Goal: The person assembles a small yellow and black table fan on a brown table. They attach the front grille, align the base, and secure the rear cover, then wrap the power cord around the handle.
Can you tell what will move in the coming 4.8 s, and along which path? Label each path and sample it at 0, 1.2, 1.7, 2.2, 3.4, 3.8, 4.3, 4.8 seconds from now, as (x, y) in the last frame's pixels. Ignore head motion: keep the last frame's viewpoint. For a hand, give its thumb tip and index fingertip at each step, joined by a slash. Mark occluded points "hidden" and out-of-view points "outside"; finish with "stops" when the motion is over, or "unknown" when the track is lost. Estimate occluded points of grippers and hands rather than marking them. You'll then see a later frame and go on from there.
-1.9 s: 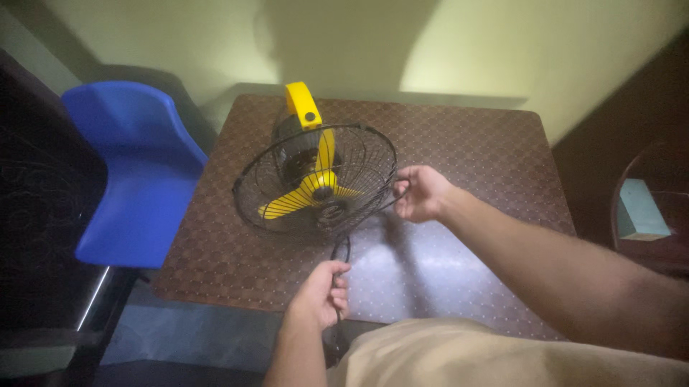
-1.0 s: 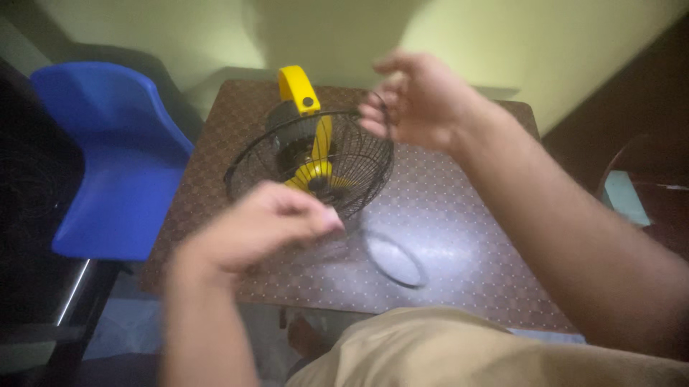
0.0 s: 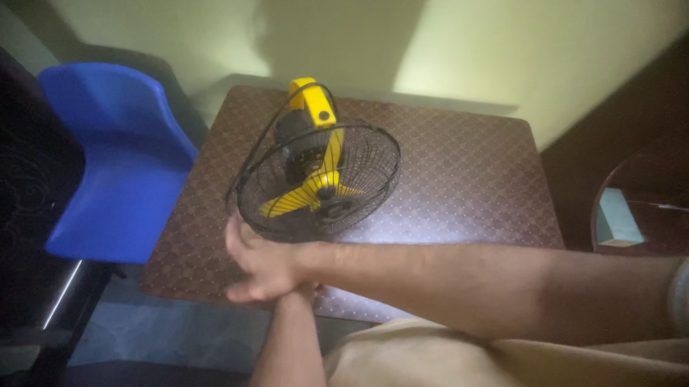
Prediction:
yellow and black table fan: (317, 172) (317, 172) (317, 172) (317, 172) (298, 181) (287, 215) (298, 173) (306, 170)
black power cord: (245, 172) (389, 224) (374, 241) (413, 207) (371, 163) (365, 179) (392, 240) (414, 242)
left hand: (275, 296)/(283, 260) (387, 243)/(384, 239) (361, 251)/(362, 254) (323, 257)/(326, 258) (263, 134)/(249, 101) (295, 135)/(255, 156) (254, 101)/(225, 120) (241, 148)/(206, 171)
right hand: (230, 294)/(233, 221) (379, 203)/(388, 209) (359, 223)/(357, 232) (426, 158)/(419, 163) (376, 156)/(369, 161) (365, 173)/(360, 174) (395, 172)/(396, 153) (391, 164)/(355, 155)

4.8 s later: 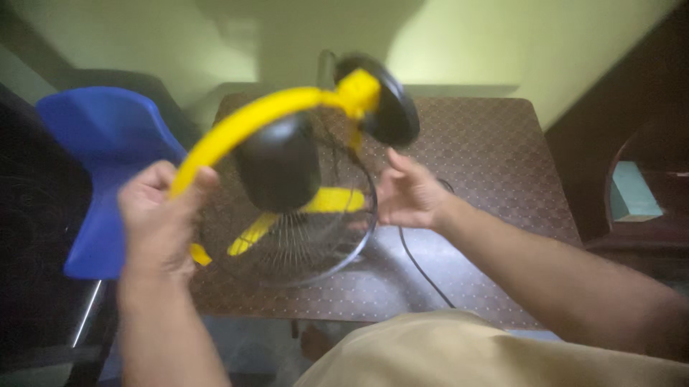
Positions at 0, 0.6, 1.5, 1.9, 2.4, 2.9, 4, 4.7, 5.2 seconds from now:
yellow and black table fan: (296, 177) (336, 215) (311, 225) (303, 226) (306, 223) (289, 229) (296, 229) stops
black power cord: (409, 247) (438, 209) (416, 226) (411, 214) (438, 217) (441, 237) (418, 216) (426, 250) (459, 242)
left hand: (217, 168)/(186, 194) (345, 180)/(316, 164) (345, 185)/(320, 147) (337, 191)/(317, 154) (350, 171)/(322, 155) (352, 177)/(325, 167) (362, 199)/(341, 166) (345, 187)/(331, 160) (351, 185)/(332, 166)
right hand: (382, 163)/(349, 155) (358, 231)/(380, 196) (359, 169)/(348, 168) (346, 201)/(348, 133) (390, 224)/(385, 219) (362, 175)/(369, 182) (374, 152)/(372, 148) (381, 255)/(386, 259) (383, 255)/(384, 256)

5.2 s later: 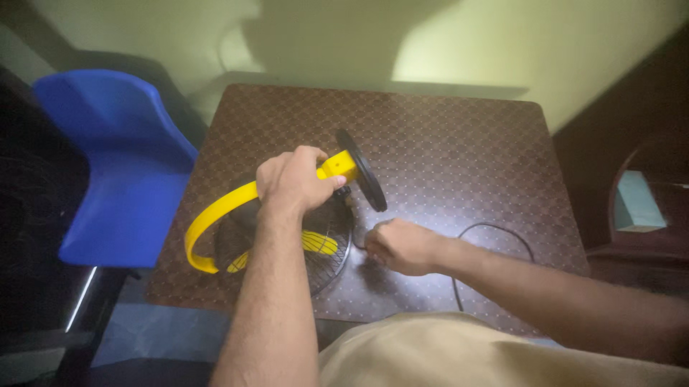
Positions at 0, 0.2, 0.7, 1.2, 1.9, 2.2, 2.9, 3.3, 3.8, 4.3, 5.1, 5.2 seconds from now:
yellow and black table fan: (289, 220) (285, 222) (283, 221) (284, 228) (288, 226) (299, 221) (305, 196) (306, 194) (311, 213) (310, 217) (299, 205) (302, 203)
black power cord: (452, 242) (436, 259) (435, 241) (418, 221) (417, 195) (410, 200) (391, 241) (359, 180) (420, 202) (414, 151) (389, 249) (386, 248)
left hand: (344, 182)/(325, 161) (348, 186)/(328, 168) (346, 182)/(327, 167) (332, 189)/(336, 162) (342, 209)/(323, 159) (327, 208)/(330, 174) (326, 153)/(313, 129) (341, 146)/(320, 126) (338, 169)/(339, 158) (349, 176)/(329, 141) (302, 157)/(285, 124) (305, 150)/(283, 119)
right hand: (375, 253)/(375, 255) (379, 236)/(377, 237) (374, 263)/(375, 267) (343, 194)/(345, 195) (340, 153)/(339, 154) (356, 168)/(348, 170) (374, 194)/(365, 195) (351, 218)/(349, 215) (331, 185)/(336, 185) (336, 131)/(345, 129) (368, 202)/(370, 208) (367, 215)/(369, 220)

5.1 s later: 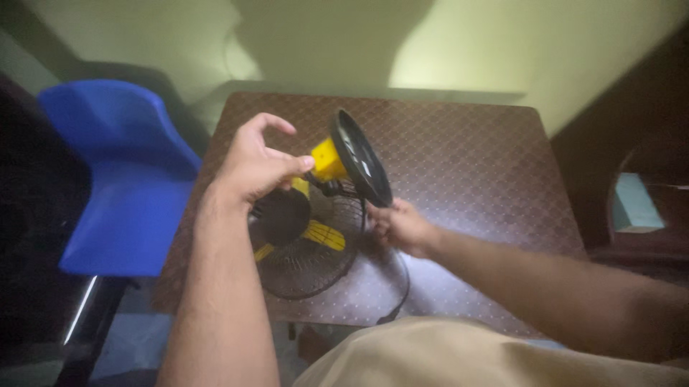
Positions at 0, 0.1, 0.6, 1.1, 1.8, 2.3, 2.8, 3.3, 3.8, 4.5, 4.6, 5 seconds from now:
yellow and black table fan: (307, 210) (309, 208) (310, 203) (310, 208) (312, 227) (320, 230) (319, 233) (316, 235) (313, 232) stops
black power cord: (393, 253) (390, 252) (371, 210) (364, 196) (353, 211) (357, 204) (355, 226) (357, 232) (358, 232) (364, 222) (364, 220) (367, 215)
left hand: (309, 163)/(292, 132) (312, 157)/(291, 128) (337, 151)/(314, 130) (352, 174)/(349, 144) (343, 225)/(351, 203) (362, 243)/(349, 217) (357, 243)/(352, 223) (355, 244)/(354, 230) (347, 245)/(347, 236) (365, 245)/(356, 221) (365, 245)/(355, 227) (357, 230)/(350, 228)
right hand: (371, 208)/(373, 213) (371, 221)/(372, 225) (370, 230)/(363, 223) (352, 269)/(326, 239) (352, 209)/(342, 210) (358, 185)/(349, 190) (356, 213)/(359, 211) (372, 247)/(359, 235) (364, 251)/(350, 236) (361, 256)/(342, 237) (359, 251)/(342, 232) (371, 232)/(359, 221)

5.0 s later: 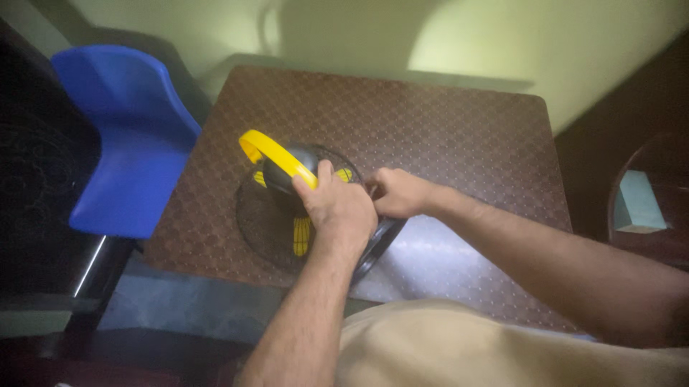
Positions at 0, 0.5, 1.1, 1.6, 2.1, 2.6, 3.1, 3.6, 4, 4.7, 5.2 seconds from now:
yellow and black table fan: (310, 206) (307, 203) (314, 207) (312, 207) (312, 207) (328, 208) (317, 157) (336, 157) (318, 156) (323, 134) (337, 135)
black power cord: (369, 193) hidden hidden (360, 209) (341, 217) (333, 220) (351, 203) (368, 225) (351, 222) hidden hidden
left hand: (359, 207)/(352, 205) (368, 207)/(357, 193) (370, 201)/(354, 197) (358, 222)/(358, 208) (311, 164)/(253, 139) (297, 146)/(277, 147) (239, 134)/(251, 133) (252, 156)/(282, 136) (199, 105)/(239, 99) (318, 130)/(239, 83) (337, 144)/(266, 74)
right hand: (372, 210)/(360, 199) (366, 213)/(354, 210) (373, 216)/(363, 210) (374, 207)/(365, 211) (376, 212)/(366, 218) (357, 216)/(349, 231) (417, 142)/(419, 140) (428, 101)/(368, 113) (402, 129)/(377, 119) (381, 167)/(392, 116) (385, 176)/(413, 117)

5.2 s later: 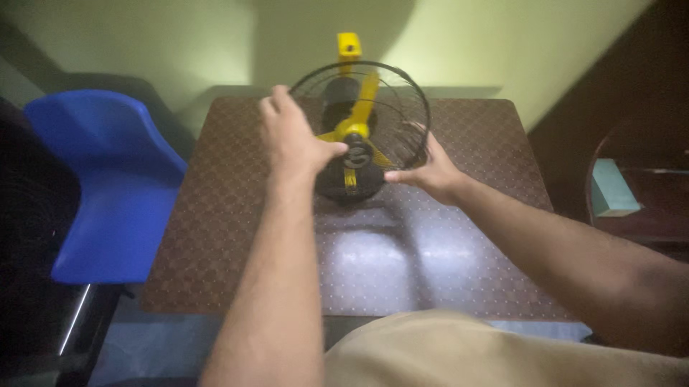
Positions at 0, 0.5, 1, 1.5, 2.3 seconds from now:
yellow and black table fan: (355, 129) (365, 131) (363, 138) (346, 140) (346, 140)
left hand: (346, 148)/(282, 89) (385, 141)/(331, 64) (352, 120)/(286, 93) (292, 170)/(292, 169) (364, 214)/(349, 130)
right hand: (388, 180)/(409, 128) (387, 151)/(438, 98) (393, 123)/(411, 93) (428, 101)/(431, 105) (401, 165)/(321, 172)

